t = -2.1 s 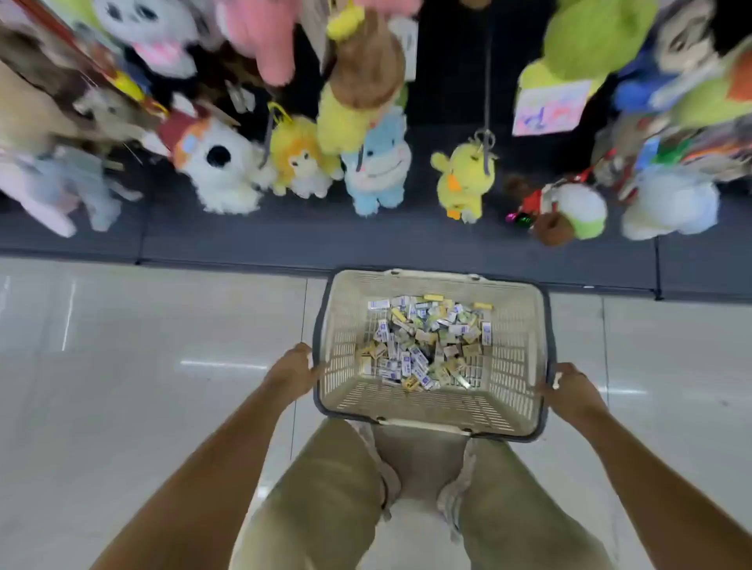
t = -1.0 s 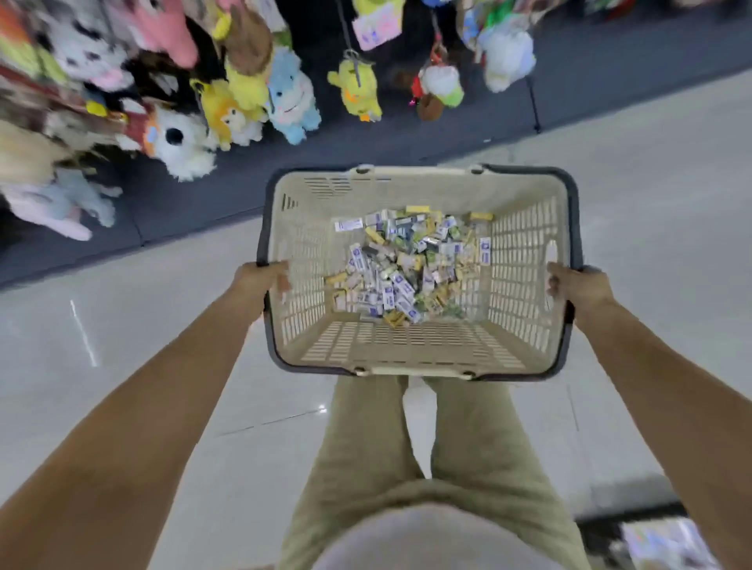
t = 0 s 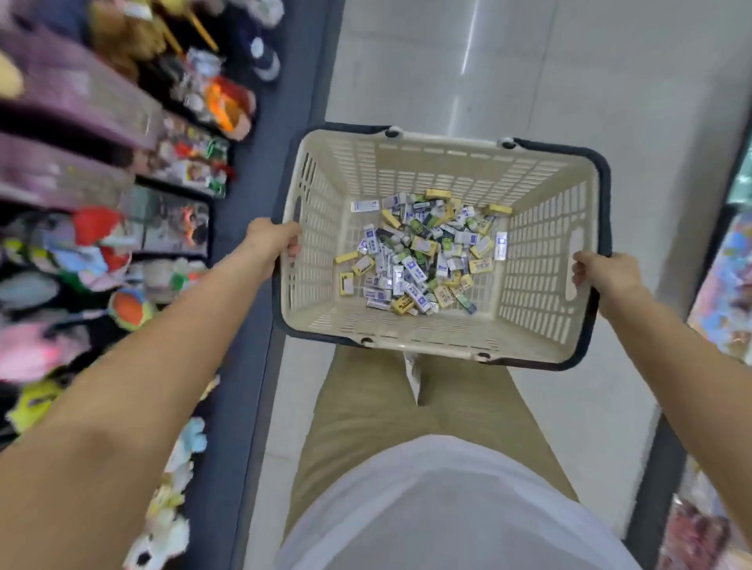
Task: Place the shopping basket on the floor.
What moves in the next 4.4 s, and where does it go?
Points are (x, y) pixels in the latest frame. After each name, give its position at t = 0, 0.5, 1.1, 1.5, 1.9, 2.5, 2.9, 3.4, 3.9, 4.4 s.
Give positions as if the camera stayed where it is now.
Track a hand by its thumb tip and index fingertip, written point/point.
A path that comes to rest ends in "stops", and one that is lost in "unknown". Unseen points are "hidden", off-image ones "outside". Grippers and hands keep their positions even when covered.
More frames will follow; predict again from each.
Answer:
beige shopping basket: (437, 247) outside outside outside outside outside outside outside outside outside
left hand: (299, 224)/(297, 225) outside outside outside outside outside outside outside outside outside
right hand: (579, 249)/(579, 257) outside outside outside outside outside outside outside outside outside

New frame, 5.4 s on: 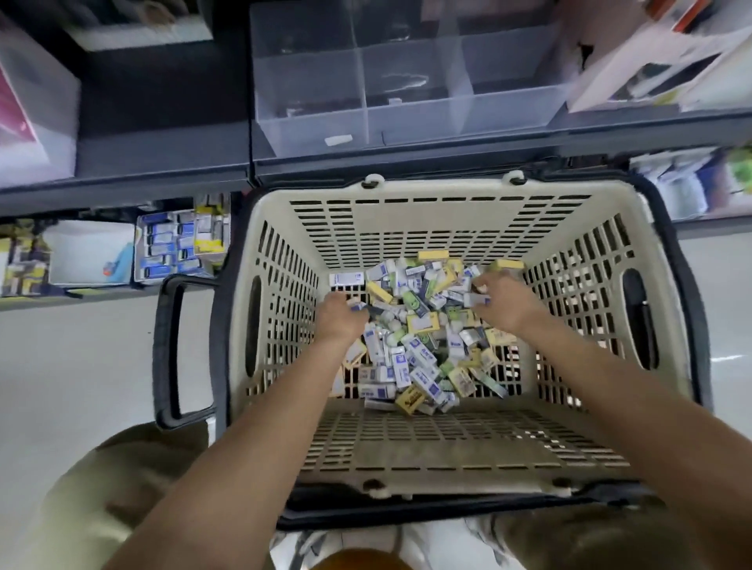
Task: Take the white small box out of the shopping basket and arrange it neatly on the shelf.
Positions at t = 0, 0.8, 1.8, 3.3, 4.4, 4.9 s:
small white and blue box: hidden hidden hidden hidden (276, 91) (271, 134)
small white and blue box: hidden (459, 296) (444, 264) (392, 282) (249, 129) (254, 127)
small white and blue box: hidden (403, 274) (419, 275) (375, 284) (225, 130) (222, 135)
left hand: (364, 311)/(345, 304) (411, 293)/(404, 271) (425, 260)/(442, 268) (395, 283)/(393, 277) (251, 138)/(245, 113) (250, 135)/(239, 115)
right hand: (478, 306)/(477, 279) (462, 290)/(460, 289) (446, 277)/(459, 274) (472, 303)/(470, 310) (286, 80)/(275, 68) (259, 83)/(256, 92)

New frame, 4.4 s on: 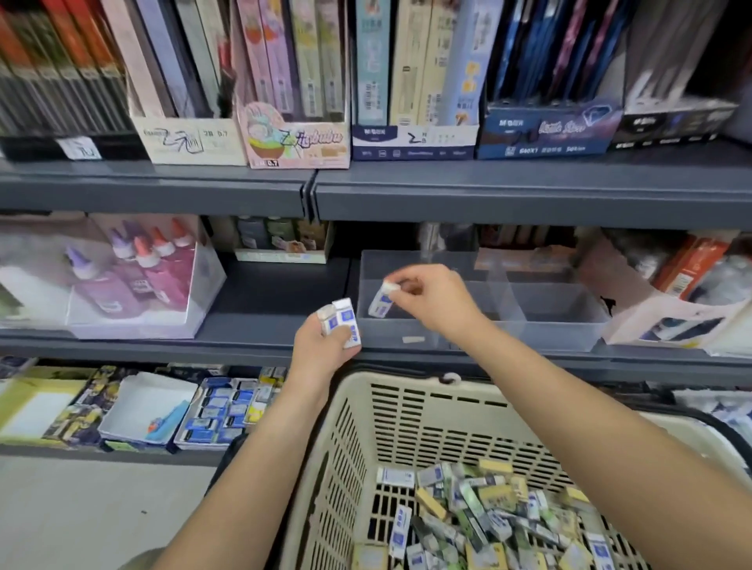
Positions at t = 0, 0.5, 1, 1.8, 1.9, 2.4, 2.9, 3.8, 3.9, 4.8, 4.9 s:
small white and blue box: (382, 301) (363, 325) stops
small white and blue box: (347, 322) (353, 322) (370, 304) hidden hidden hidden hidden hidden hidden hidden hidden
small white and blue box: (329, 321) (327, 324) (326, 314) (364, 307) (365, 309) hidden hidden hidden hidden hidden hidden
left hand: (347, 329)/(346, 311) (349, 326)/(343, 312) (329, 311)/(331, 300) (372, 332)/(358, 308) (372, 331)/(358, 306) (435, 423)/(429, 400) (423, 490)/(413, 477) (436, 565)/(431, 550) outside/(431, 559) outside outside
right hand: (387, 295)/(380, 287) (368, 294)/(361, 299) (367, 301)/(365, 300) (367, 294)/(363, 295) (367, 297)/(363, 298) (479, 450)/(469, 444) outside/(489, 517) outside outside outside outside

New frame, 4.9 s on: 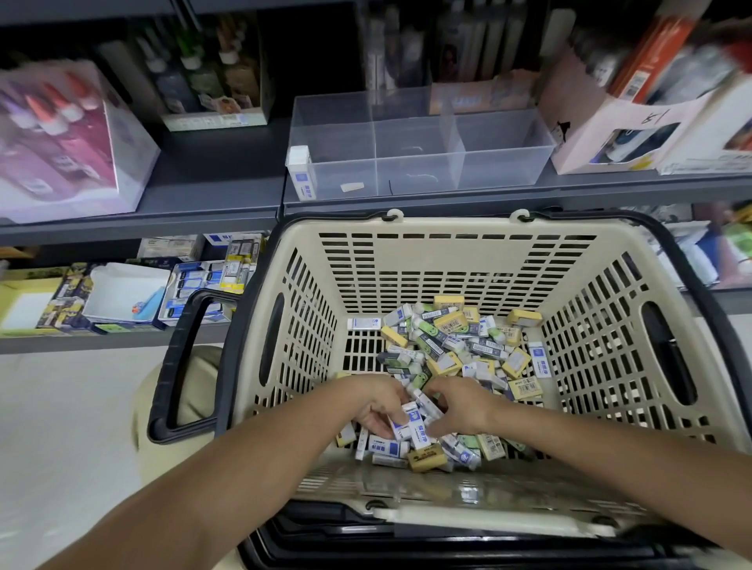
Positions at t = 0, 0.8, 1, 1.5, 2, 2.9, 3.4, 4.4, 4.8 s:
small white and blue box: hidden (439, 323) (447, 292) (413, 228) (328, 121) (297, 146) (292, 141) (296, 146) (286, 153)
small white and blue box: hidden (433, 367) (439, 333) (390, 261) (331, 219) (328, 213) stops
small white and blue box: hidden hidden (420, 299) (365, 223) (299, 191) (292, 192) stops
left hand: (402, 420)/(403, 401) (440, 337)/(439, 333) (446, 311)/(443, 296) (393, 235)/(391, 214) (321, 189)/(309, 167) (316, 189)/(310, 177) (317, 189)/(310, 176) (319, 191)/(309, 176) (318, 184)/(308, 175)
right hand: (426, 430)/(425, 405) (425, 347)/(430, 335) (432, 313)/(431, 302) (405, 230)/(401, 233) (348, 122)/(338, 117) (310, 134)/(306, 134) (310, 139)/(299, 134) (298, 133)/(298, 142) (290, 150)/(292, 161)

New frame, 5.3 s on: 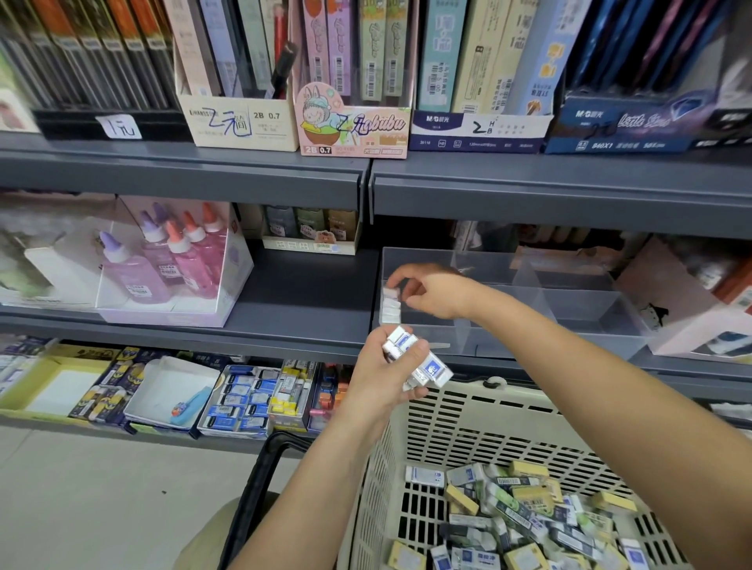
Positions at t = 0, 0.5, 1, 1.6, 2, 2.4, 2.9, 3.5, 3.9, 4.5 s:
small white and blue box: (391, 294) (409, 302) (408, 295) (390, 293) (390, 293) (390, 293) hidden hidden hidden hidden
small white and blue box: (434, 370) (414, 358) (417, 360) (417, 357) (408, 336) (423, 307) (392, 285) stops
small white and blue box: (398, 341) (377, 336) (378, 337) (379, 334) (368, 335) (364, 326) (354, 320) (392, 320) (417, 315) (411, 259)
small white and blue box: hidden hidden hidden hidden (398, 359) (394, 348) (381, 339) (406, 349) (404, 358) (383, 354)
small white and blue box: hidden hidden hidden hidden (389, 374) (382, 365) (371, 355) (389, 359) (390, 367) (372, 364)
left hand: (427, 342)/(416, 331) (403, 331)/(391, 325) (406, 332)/(394, 325) (405, 330)/(394, 324) (384, 320)/(390, 322) (386, 319)/(383, 315) (374, 312)/(372, 309) (395, 318)/(403, 306) (410, 319)/(414, 318) (385, 318)/(365, 310)
right hand: (404, 297)/(387, 289) (413, 292)/(401, 283) (399, 278)/(410, 276) (405, 290)/(409, 301) (417, 344)/(423, 339) (428, 296)/(435, 286) (395, 279)/(390, 275) (398, 329)/(395, 314) (419, 310)/(403, 295) (426, 248)/(418, 242)

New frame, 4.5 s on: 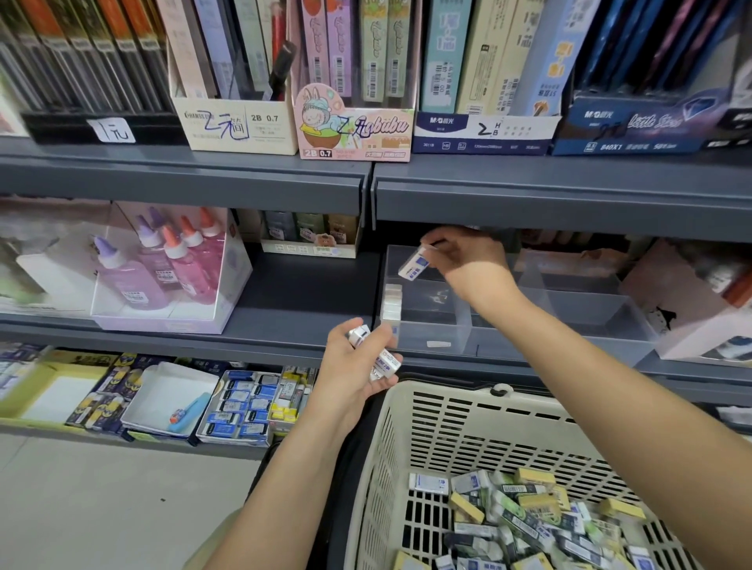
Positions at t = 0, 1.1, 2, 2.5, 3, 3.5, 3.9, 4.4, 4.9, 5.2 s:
small white and blue box: (414, 263) (393, 286) stops
small white and blue box: (385, 361) (395, 342) (408, 332) stops
small white and blue box: (375, 371) (378, 356) (369, 336) (391, 325) (423, 320) (427, 293) (411, 313) stops
left hand: (388, 325)/(367, 316) (386, 321)/(383, 319) (370, 326)/(373, 318) (386, 317)/(383, 317) (404, 327)/(407, 321) (382, 325)/(374, 308) (391, 327)/(385, 309) (411, 344)/(402, 325) (512, 489)/(501, 479) (463, 516)/(450, 493)
right hand: (429, 252)/(420, 246) (401, 301)/(396, 302) (411, 316)/(405, 314) (411, 346)/(401, 320) (433, 306)/(429, 302) (440, 280)/(438, 273) (409, 305)/(407, 304) (448, 325)/(443, 307) (558, 534)/(554, 519) (530, 550)/(520, 513)

